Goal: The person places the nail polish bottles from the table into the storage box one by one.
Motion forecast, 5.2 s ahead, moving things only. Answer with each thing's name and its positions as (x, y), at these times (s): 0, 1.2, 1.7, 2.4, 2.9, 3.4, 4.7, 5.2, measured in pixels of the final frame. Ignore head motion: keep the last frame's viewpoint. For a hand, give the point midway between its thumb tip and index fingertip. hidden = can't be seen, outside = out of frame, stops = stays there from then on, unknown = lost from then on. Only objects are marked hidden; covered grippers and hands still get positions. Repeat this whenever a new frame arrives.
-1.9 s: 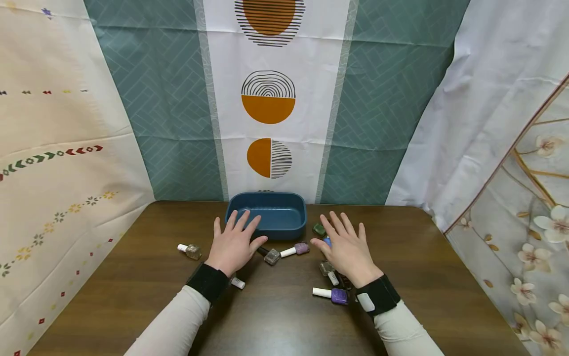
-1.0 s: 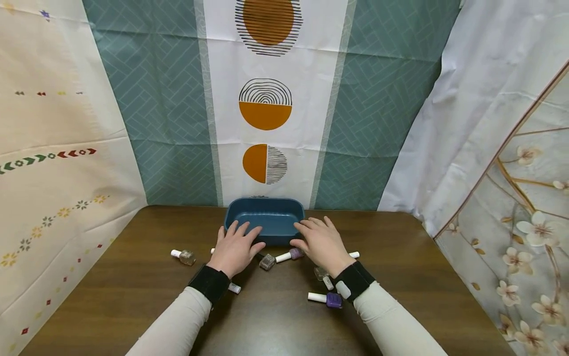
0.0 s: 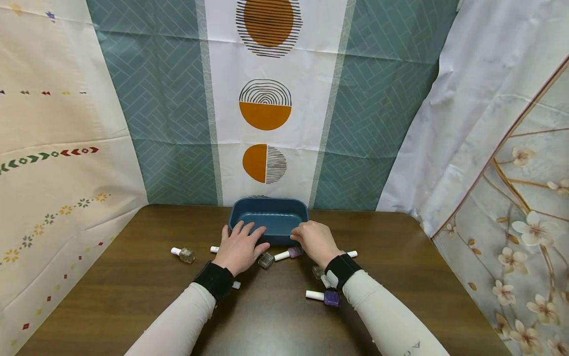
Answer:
clear glitter nail polish bottle with white cap: (183, 254) (183, 254) (183, 254) (184, 255) (185, 255) (186, 255) (220, 234) (236, 225)
left hand: (264, 238) (215, 240) (180, 248) (170, 256) (172, 261) (176, 264) (210, 241) (224, 231)

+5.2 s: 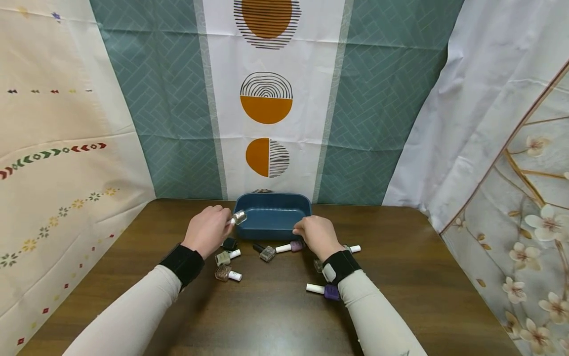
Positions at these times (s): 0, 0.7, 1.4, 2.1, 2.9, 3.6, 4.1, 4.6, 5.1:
clear glitter nail polish bottle with white cap: (237, 219) (246, 213) (249, 213) (251, 214) hidden hidden (249, 223) stops
left hand: (225, 225) (236, 218) (239, 218) (242, 219) (244, 221) (244, 222) (242, 218) (239, 212) (221, 224)

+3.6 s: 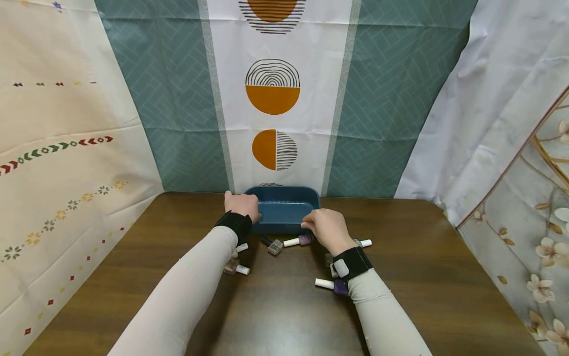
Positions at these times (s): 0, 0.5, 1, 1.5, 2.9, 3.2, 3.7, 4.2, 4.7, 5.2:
left hand: (251, 216) (249, 212) (246, 206) (228, 218) (222, 238) (223, 239) (224, 242) (224, 244) (220, 244) (218, 242)

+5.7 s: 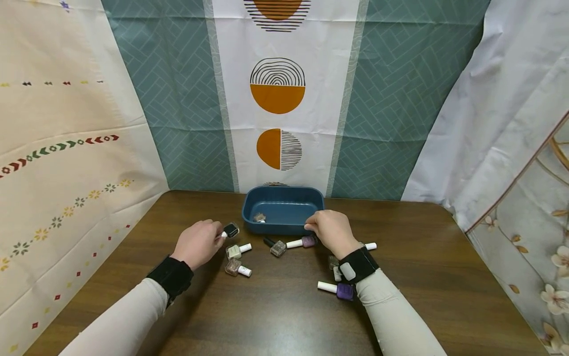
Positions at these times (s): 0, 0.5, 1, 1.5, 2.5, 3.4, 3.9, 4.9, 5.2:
black nail polish bottle with white cap: (229, 231) (230, 228) (238, 221) (250, 212) (258, 207) (262, 206) stops
left hand: (218, 239) (219, 236) (226, 229) (238, 221) (247, 214) (251, 211) stops

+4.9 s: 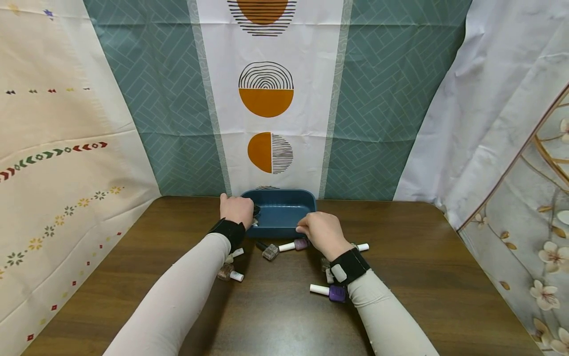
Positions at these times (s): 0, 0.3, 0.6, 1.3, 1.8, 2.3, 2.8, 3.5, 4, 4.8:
left hand: (244, 214) (244, 214) (245, 216) (245, 214) (246, 207) (244, 206) (242, 211) (233, 224) (229, 233) (232, 248)

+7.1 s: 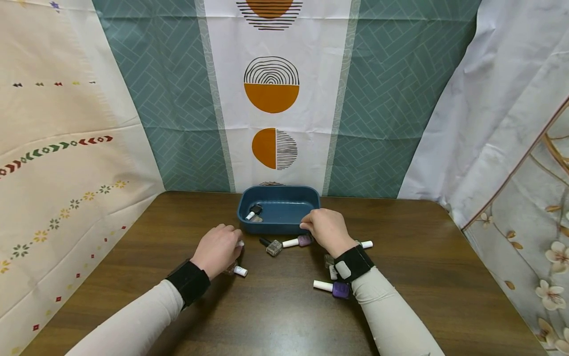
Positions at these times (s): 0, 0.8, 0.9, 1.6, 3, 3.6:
pale green nail polish bottle with white cap: (240, 245) (237, 237) (237, 240) (232, 235) (249, 208) (258, 209)
left hand: (236, 246) (234, 239) (234, 238) (233, 233) (247, 205) (256, 205)

